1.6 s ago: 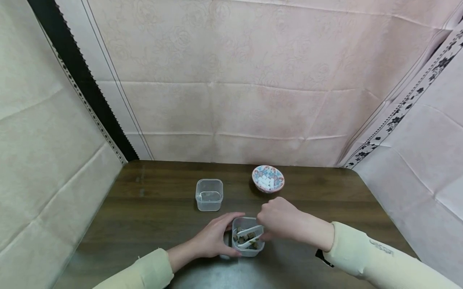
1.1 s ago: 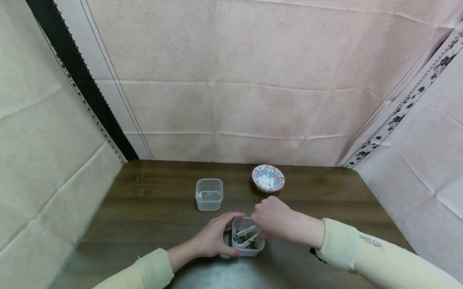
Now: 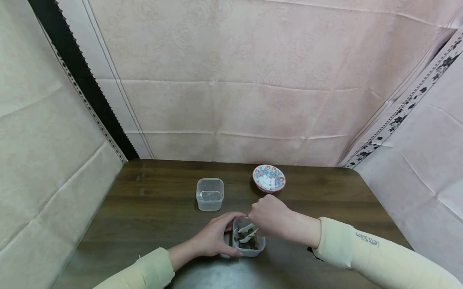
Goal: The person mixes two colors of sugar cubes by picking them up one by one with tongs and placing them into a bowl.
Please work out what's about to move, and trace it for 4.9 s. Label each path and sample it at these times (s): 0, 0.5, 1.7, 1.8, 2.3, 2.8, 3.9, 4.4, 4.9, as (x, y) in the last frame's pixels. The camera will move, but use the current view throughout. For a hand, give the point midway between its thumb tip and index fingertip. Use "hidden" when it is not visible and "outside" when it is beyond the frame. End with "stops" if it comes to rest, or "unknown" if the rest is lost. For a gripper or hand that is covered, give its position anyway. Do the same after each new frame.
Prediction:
white tongs: (249, 232) (250, 233) (246, 232) (246, 231) (252, 228) (257, 226) (279, 181) (275, 172) (272, 174)
brown sugar cube: hidden hidden hidden hidden (242, 231) (243, 228) (264, 180) (263, 173) hidden
right hand: (259, 227) (260, 232) (255, 229) (255, 230) (262, 229) (269, 227) (292, 185) (285, 175) (280, 177)

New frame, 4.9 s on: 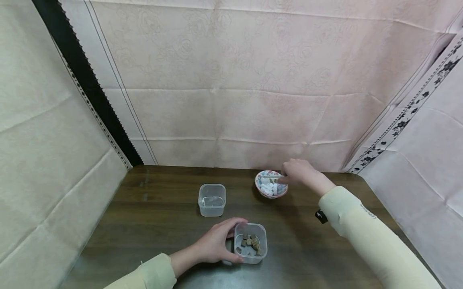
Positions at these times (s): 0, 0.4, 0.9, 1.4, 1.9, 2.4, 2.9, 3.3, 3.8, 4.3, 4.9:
white tongs: (274, 179) (279, 179) (276, 202) (263, 233) (255, 239) (252, 241) (251, 241) (249, 240) (252, 236) (262, 227) (274, 202)
brown sugar cube: hidden hidden hidden hidden hidden hidden hidden hidden (242, 238) (247, 227) (257, 201)
right hand: (281, 182) (288, 183) (288, 208) (276, 236) (267, 238) (263, 239) (262, 238) (260, 237) (265, 234) (275, 230) (285, 207)

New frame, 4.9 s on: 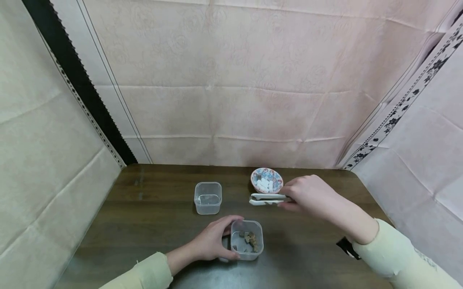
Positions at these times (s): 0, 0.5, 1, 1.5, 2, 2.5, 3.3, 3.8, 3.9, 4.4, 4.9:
white tongs: (271, 199) (276, 179) (276, 173) (275, 174) (277, 172) (276, 184) (259, 232) (249, 240) stops
brown sugar cube: (253, 198) (261, 178) (264, 173) hidden hidden hidden hidden hidden hidden hidden hidden
right hand: (281, 204) (287, 183) (286, 175) (283, 177) (287, 174) (285, 189) (272, 234) (259, 241) stops

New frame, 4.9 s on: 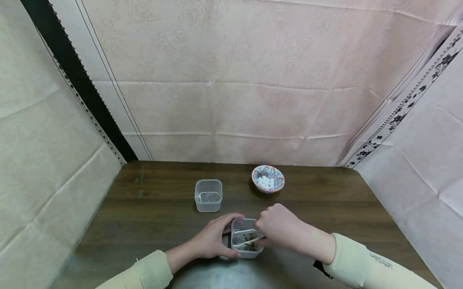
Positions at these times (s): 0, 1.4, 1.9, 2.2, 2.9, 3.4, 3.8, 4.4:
white tongs: (248, 237) (246, 234) (245, 235) (246, 232) (265, 214) (277, 189) (281, 174) (281, 173)
brown sugar cube: hidden hidden hidden (236, 235) (247, 214) (261, 187) (268, 173) (270, 173)
right hand: (260, 238) (256, 235) (255, 233) (258, 232) (276, 219) (289, 195) (291, 180) (289, 177)

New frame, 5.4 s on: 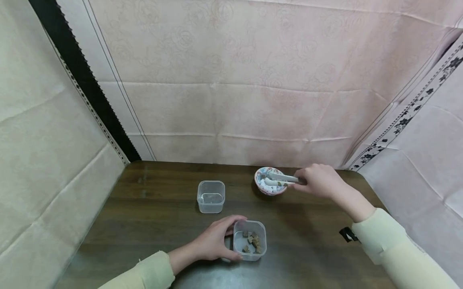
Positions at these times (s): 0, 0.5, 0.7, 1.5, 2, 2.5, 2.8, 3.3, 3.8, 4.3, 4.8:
white tongs: (284, 180) (277, 206) (271, 222) (257, 242) (255, 242) (254, 239) (259, 233) (264, 223) (262, 234) (253, 237) (251, 234)
right hand: (294, 186) (287, 211) (284, 226) (268, 240) (265, 241) (268, 238) (273, 234) (277, 225) (274, 234) (265, 237) (260, 234)

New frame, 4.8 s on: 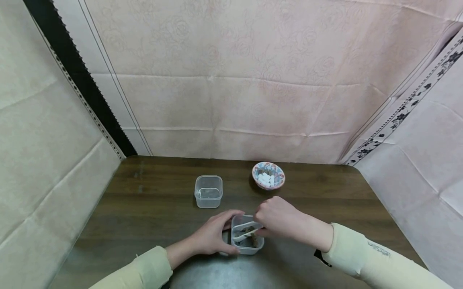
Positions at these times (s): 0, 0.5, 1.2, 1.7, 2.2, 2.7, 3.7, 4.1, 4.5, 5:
white tongs: (249, 230) (248, 233) (247, 233) (246, 232) (247, 228) (259, 216) (274, 172) (272, 171) (275, 169) (275, 194)
brown sugar cube: hidden hidden hidden hidden (236, 233) (245, 218) (261, 172) (260, 171) hidden hidden
right hand: (258, 229) (259, 232) (258, 231) (255, 230) (260, 227) (273, 218) (285, 175) (281, 173) (285, 173) (288, 198)

